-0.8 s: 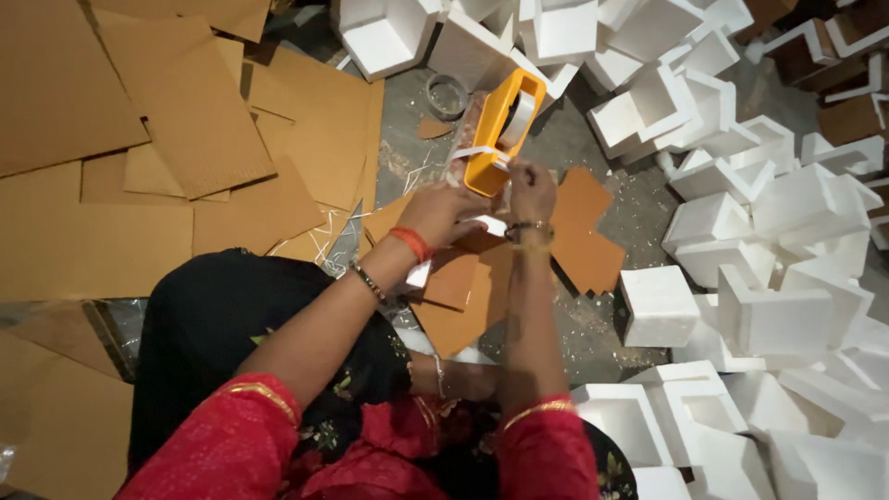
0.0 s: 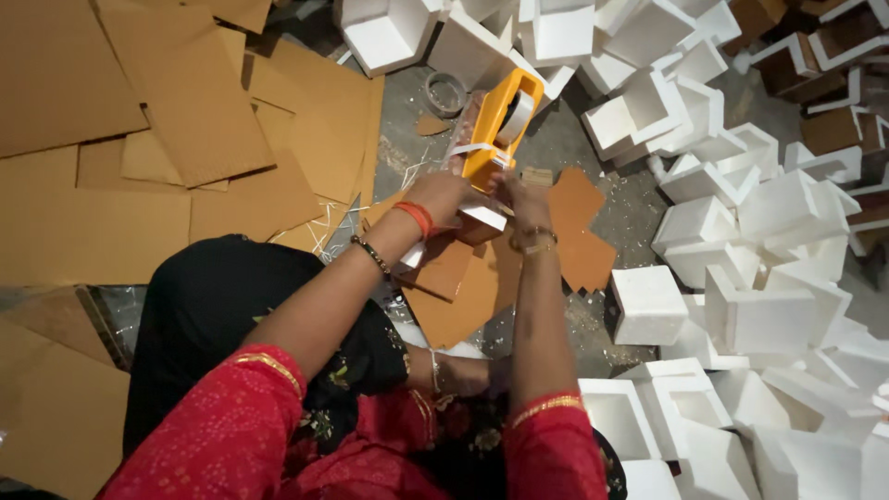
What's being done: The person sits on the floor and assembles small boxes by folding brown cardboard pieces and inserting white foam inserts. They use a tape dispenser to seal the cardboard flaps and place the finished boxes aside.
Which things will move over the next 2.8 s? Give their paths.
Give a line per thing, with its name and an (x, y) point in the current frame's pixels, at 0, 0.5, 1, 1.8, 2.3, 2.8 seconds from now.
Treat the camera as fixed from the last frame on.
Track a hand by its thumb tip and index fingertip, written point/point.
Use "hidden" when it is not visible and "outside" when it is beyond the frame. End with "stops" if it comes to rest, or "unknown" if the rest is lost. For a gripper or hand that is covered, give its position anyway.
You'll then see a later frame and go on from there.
brown cardboard box with white foam insert: (451, 246) (480, 260) (476, 229) (470, 240) (472, 250) (489, 267)
left hand: (459, 221)/(489, 202) (484, 270)/(508, 273) (472, 191)/(456, 139) (468, 194)/(462, 177) (483, 234)/(467, 192) (496, 304)/(549, 251)
right hand: (506, 176)/(495, 179) (518, 237)/(509, 223) (539, 219)/(538, 203) (487, 214)/(492, 209) (484, 174)/(489, 187) (538, 251)/(541, 230)

